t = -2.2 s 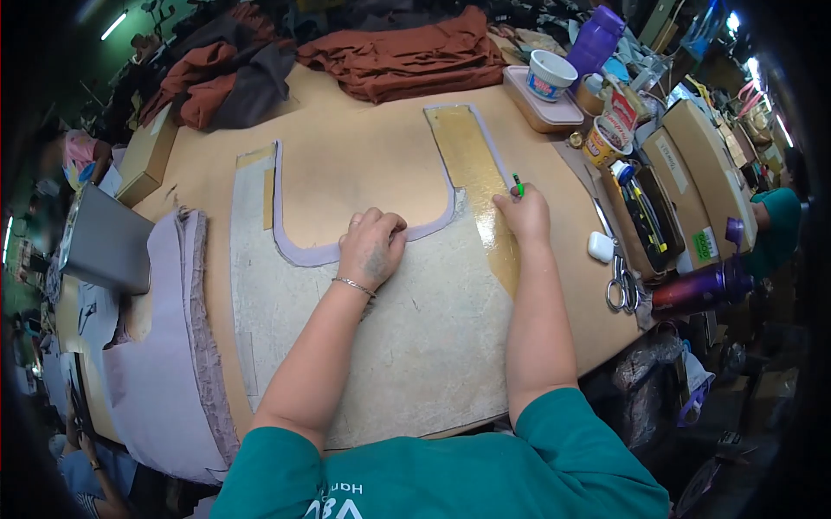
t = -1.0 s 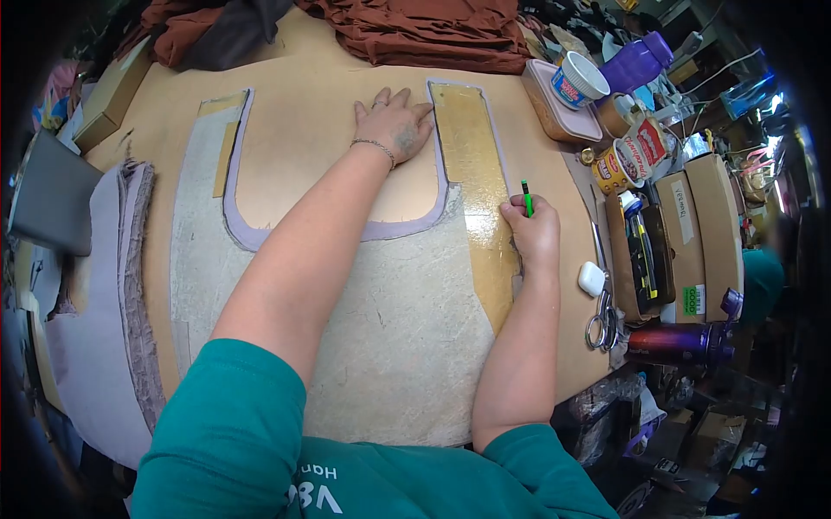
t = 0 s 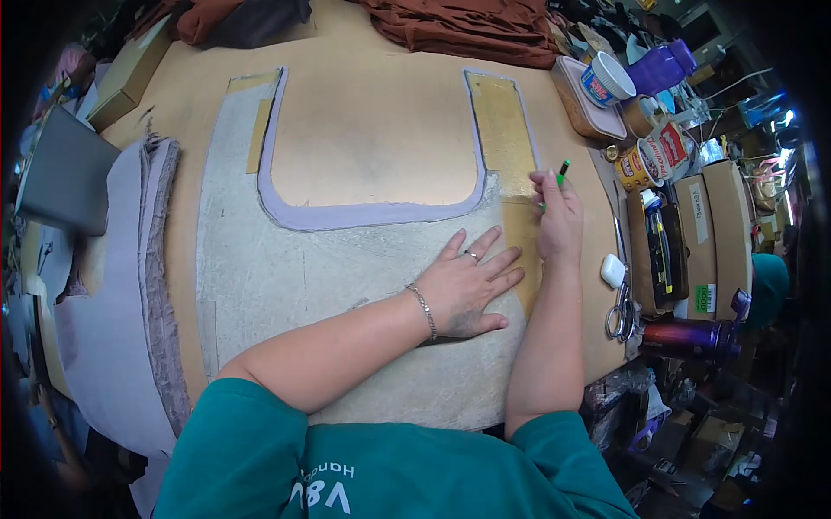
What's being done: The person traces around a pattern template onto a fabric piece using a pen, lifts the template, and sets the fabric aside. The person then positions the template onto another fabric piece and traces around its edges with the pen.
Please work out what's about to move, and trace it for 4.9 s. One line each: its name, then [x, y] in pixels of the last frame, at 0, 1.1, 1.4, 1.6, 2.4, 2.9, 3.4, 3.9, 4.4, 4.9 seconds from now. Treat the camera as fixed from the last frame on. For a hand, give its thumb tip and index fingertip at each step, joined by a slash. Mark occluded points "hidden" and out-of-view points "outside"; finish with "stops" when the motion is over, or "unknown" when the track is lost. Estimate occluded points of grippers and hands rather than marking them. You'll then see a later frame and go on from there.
grey U-shaped pattern template with yellow tape: [364, 275] [364, 275] [364, 275] [364, 275] [380, 281] [375, 268] stops
green pen: [560, 178] [486, 63] [524, 74] [571, 137] [571, 281] [560, 281] stops
right hand: [537, 174]/[528, 179] [470, 72]/[475, 70] [510, 72]/[510, 67] [562, 128]/[562, 130] [558, 281]/[561, 273] [545, 286]/[558, 276] stops

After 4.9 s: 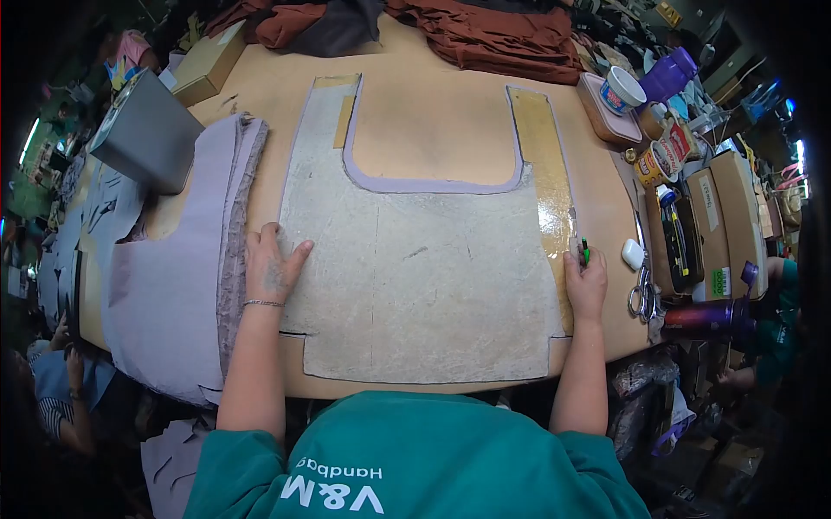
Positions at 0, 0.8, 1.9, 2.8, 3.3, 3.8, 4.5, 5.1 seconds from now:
green pen: [584, 253] [582, 252] [595, 185] [519, 75] [530, 133] [536, 73] [554, 80] [566, 102]
left hand: [306, 246]/[274, 227] [304, 248]/[276, 223] [553, 247]/[557, 211] [552, 243]/[555, 209] [552, 244]/[555, 210] [550, 240]/[555, 209] [544, 152]/[539, 115] [549, 163]/[537, 116]
right hand: [569, 256]/[580, 251] [570, 256]/[583, 252] [585, 179]/[579, 183] [507, 80]/[513, 79] [518, 138]/[521, 138] [522, 71]/[527, 74] [533, 79]/[543, 80] [554, 102]/[560, 104]

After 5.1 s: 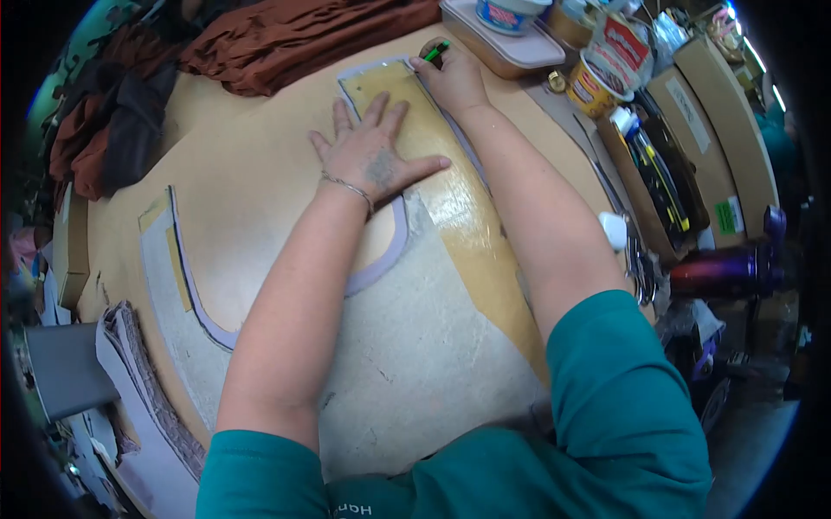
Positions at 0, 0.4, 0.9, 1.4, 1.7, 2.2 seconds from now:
green pen: [431, 56] [588, 393] [458, 69] [526, 226] [627, 445] [554, 312]
right hand: [413, 64]/[425, 62] [568, 382]/[578, 374] [439, 76]/[448, 78] [505, 226]/[514, 218] [614, 431]/[618, 429] [539, 325]/[553, 313]

